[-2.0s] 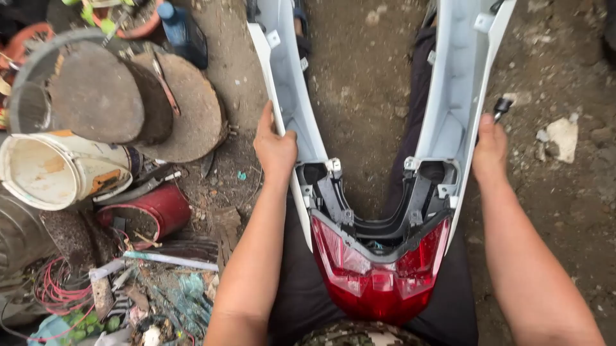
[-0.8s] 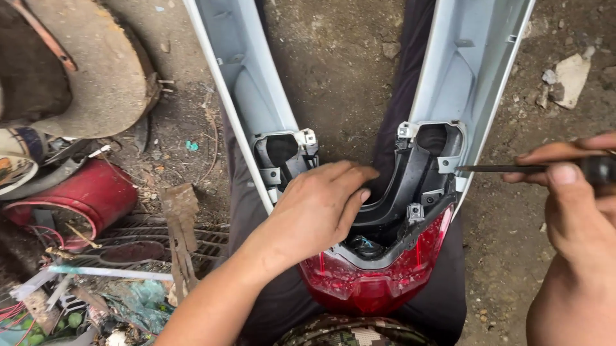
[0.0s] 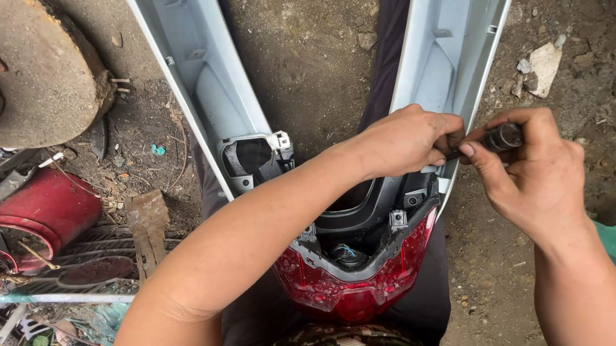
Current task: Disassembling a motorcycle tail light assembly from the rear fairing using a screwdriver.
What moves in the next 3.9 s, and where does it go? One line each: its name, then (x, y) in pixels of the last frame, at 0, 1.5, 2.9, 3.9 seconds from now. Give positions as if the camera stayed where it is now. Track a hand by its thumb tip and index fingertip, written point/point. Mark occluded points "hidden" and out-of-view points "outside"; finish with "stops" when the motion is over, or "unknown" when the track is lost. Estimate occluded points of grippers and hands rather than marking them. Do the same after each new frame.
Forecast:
black-handled screwdriver: (486, 143) (478, 146) (468, 153) (474, 158)
left hand: (439, 159)/(451, 150) (432, 158)/(443, 157) (433, 158)/(447, 163) (434, 164)/(442, 165)
right hand: (468, 140)/(504, 122) (470, 146)/(494, 133) (466, 144)/(491, 147) (481, 159)/(495, 162)

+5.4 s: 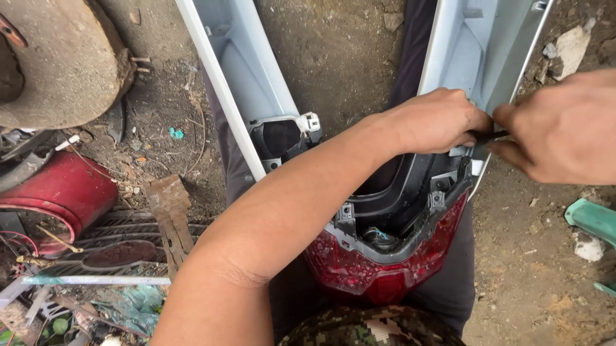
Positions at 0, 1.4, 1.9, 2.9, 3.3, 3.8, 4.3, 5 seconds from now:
left hand: (466, 144)/(477, 145) (468, 145)/(480, 119) (454, 79)/(516, 24) (453, 93)/(475, 80) (459, 129)/(484, 125) (455, 132)/(481, 119) (441, 69)/outside (448, 93)/(478, 73)
right hand: (504, 143)/(521, 136) (511, 149)/(537, 162) (532, 149)/(549, 166) (540, 161)/(534, 154) (515, 141)/(535, 156) (512, 134)/(533, 145) (514, 143)/(461, 106) (504, 128)/(521, 128)

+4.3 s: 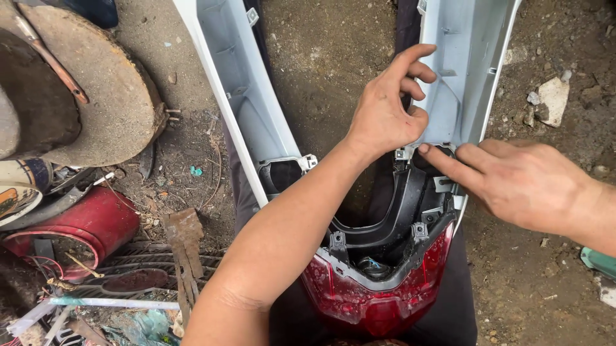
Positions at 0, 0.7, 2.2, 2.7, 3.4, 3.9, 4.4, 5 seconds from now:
left hand: (413, 113)/(433, 49) (422, 131)/(445, 116) (446, 177)/(454, 173) (443, 176)/(453, 174) (445, 176)/(453, 173) (448, 177)/(453, 172) (449, 178)/(456, 173) (400, 80)/(408, 62)
right hand: (481, 174)/(432, 142) (470, 161)/(486, 161) (498, 166)/(484, 166) (492, 179)/(481, 167) (481, 170)/(528, 187) (486, 172)/(514, 172) (488, 170)/(504, 168) (487, 161)/(495, 156)

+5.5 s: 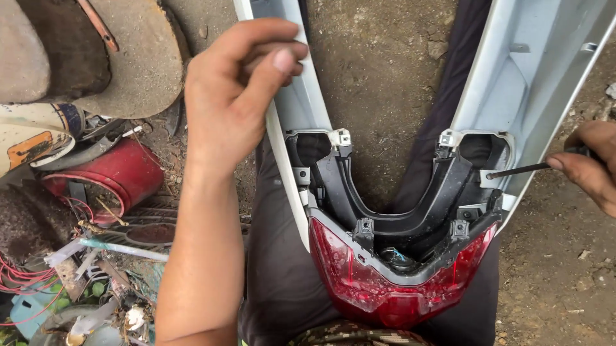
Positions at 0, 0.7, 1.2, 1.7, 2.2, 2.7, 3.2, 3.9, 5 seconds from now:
white rear fairing with red tail light: (398, 225) (392, 223) (396, 219) (397, 227) (397, 229) (396, 233) (385, 245) (393, 237) (392, 228)
black-handled screwdriver: (547, 165) (537, 171) (539, 170) (547, 166) (554, 170) (562, 184) (571, 219) (561, 180) (543, 178)
left hand: (287, 60)/(289, 29) (295, 129)/(248, 74) (327, 107)/(289, 69) (492, 188)/(509, 176) (501, 184)/(507, 179) (487, 167)/(491, 176) (397, 302)/(391, 301) (413, 278)/(407, 280) (415, 280)/(404, 277)
right hand: (549, 156)/(565, 162) (551, 177)/(543, 164) (537, 162)/(550, 163) (548, 175)/(544, 162) (547, 181)/(554, 167) (570, 181)/(571, 171) (575, 238)/(584, 222) (547, 180)/(564, 163) (552, 173)/(569, 161)

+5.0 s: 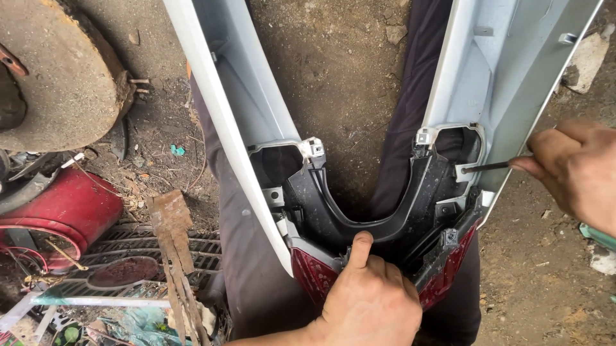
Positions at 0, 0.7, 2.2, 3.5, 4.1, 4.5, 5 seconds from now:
white rear fairing with red tail light: (370, 233) (370, 235) (378, 245) (390, 240) (381, 239) (377, 241) (370, 245)
black-handled screwdriver: (510, 164) (505, 172) (516, 252) hidden hidden hidden hidden
left hand: (398, 291)/(387, 288) (397, 298)/(384, 293) (429, 308)/(420, 309) (434, 304)/(431, 305) (418, 320)/(423, 294) (415, 308)/(417, 291) (429, 314)/(430, 283)
right hand: (518, 159)/(533, 145) (545, 171)/(530, 161) (537, 270)/(519, 249) (524, 236)/(507, 227) (524, 234)/(527, 234) (523, 236)/(523, 228) (464, 191)/(500, 200)

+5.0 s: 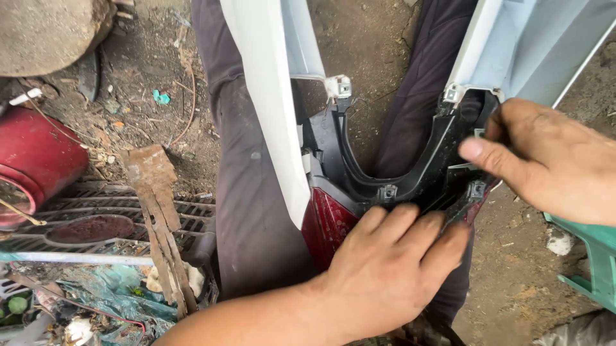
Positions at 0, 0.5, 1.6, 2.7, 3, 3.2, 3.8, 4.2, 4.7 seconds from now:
white rear fairing with red tail light: (390, 187) (406, 211) (380, 159) (384, 172) (374, 172) (372, 172) (389, 174) (371, 167) (376, 172)
left hand: (457, 247)/(461, 214) (530, 156)/(546, 140) (464, 119)/(446, 125) (464, 127)/(447, 132) (487, 134)/(464, 144) (466, 140)/(455, 144) (466, 132)/(450, 129) (480, 130)/(463, 137) (489, 140)/(468, 131)
right hand: (478, 142)/(509, 154) outside/(522, 101) (468, 174)/(482, 149) (462, 175)/(477, 148) stops

